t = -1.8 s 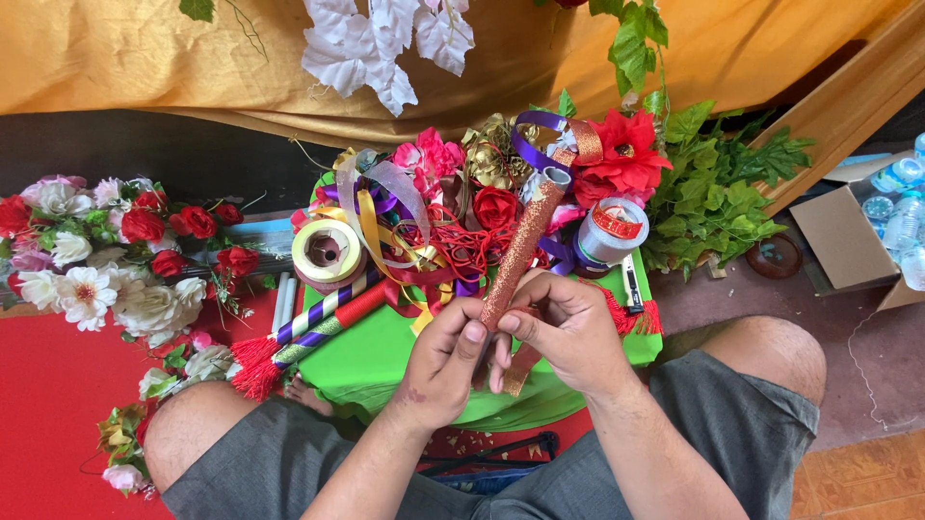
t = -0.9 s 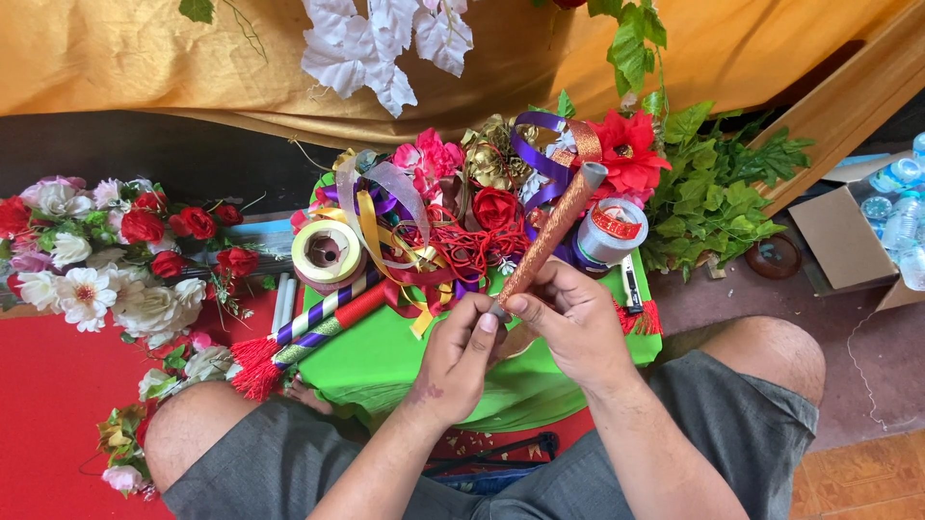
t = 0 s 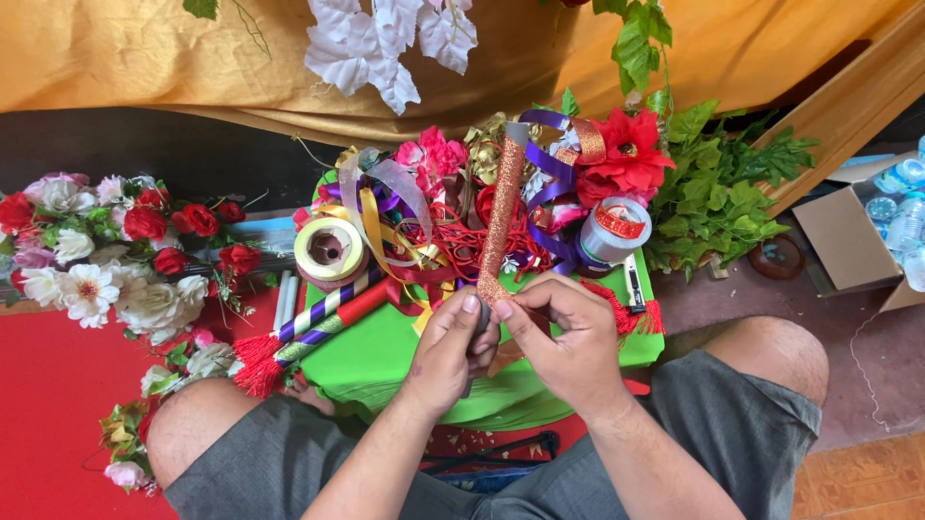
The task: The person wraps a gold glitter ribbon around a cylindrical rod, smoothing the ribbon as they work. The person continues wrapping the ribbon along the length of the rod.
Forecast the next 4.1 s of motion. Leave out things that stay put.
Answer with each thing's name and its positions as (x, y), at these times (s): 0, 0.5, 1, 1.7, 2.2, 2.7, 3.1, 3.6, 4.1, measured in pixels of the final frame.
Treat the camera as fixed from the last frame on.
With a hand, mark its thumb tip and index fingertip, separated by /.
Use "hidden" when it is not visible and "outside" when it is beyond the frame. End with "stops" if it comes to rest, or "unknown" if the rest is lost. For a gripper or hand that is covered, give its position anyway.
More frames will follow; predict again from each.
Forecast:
gray cylindrical rod: (493, 257) (495, 267) (502, 286) (506, 257) (459, 270) (461, 268) (458, 267) (467, 281) (483, 291)
gold glitter ribbon: (490, 274) (492, 281) (500, 298) (500, 270) (456, 286) (459, 286) (456, 285) (466, 291) (480, 297)
left hand: (474, 294)/(500, 314) (474, 305)/(502, 334) (478, 317)/(509, 365) (485, 299)/(505, 316) (446, 315)/(471, 338) (446, 314)/(473, 338) (445, 316)/(469, 338) (447, 321)/(476, 352) (453, 331)/(482, 361)
right hand: (499, 298)/(507, 312) (504, 296)/(507, 308) (492, 318)/(486, 313) (492, 287)/(499, 286) (456, 320)/(469, 314) (467, 315)/(469, 316) (463, 331)/(466, 334) (468, 322)/(471, 319) (464, 345)/(458, 334)

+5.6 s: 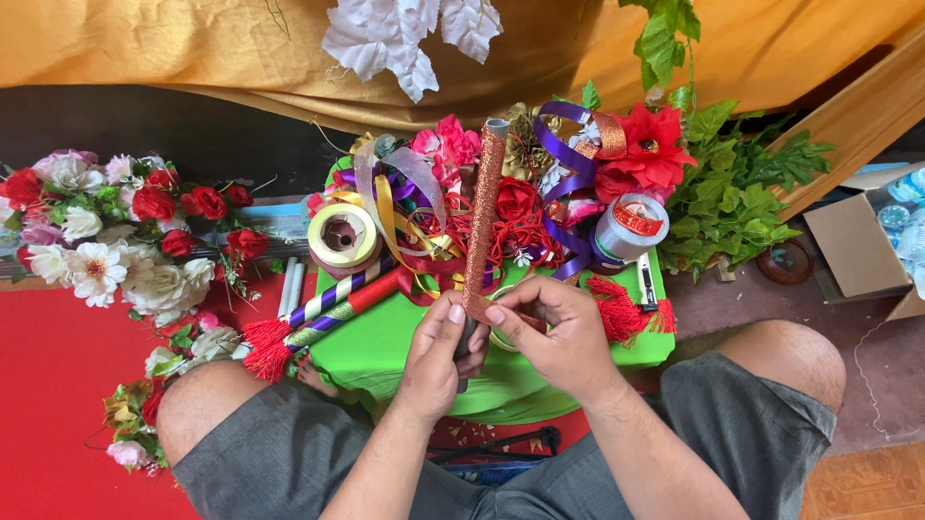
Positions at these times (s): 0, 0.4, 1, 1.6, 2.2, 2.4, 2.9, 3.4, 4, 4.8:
gray cylindrical rod: (478, 251) (483, 257) (507, 271) (481, 247) (491, 259) (503, 267) (521, 255) (497, 247) (493, 238) (502, 245)
gold glitter ribbon: (476, 266) (482, 267) (507, 271) (479, 256) (492, 252) (506, 259) (525, 247) (500, 237) (494, 232) (505, 236)
left hand: (458, 305)/(481, 306) (466, 313)/(482, 315) (476, 325)/(500, 335) (463, 303)/(486, 330) (466, 315)/(491, 328) (469, 325)/(493, 347) (480, 319)/(496, 336) (469, 308)/(489, 335) (464, 308)/(487, 332) (468, 317)/(489, 345)
right hand: (492, 310)/(497, 308) (489, 305)/(494, 302) (490, 323)/(483, 313) (481, 313)/(488, 313) (484, 316)/(489, 314) (478, 332)/(474, 316) (492, 313)/(500, 302) (487, 310)/(488, 290) (483, 321)/(490, 283) (480, 328)/(483, 288)

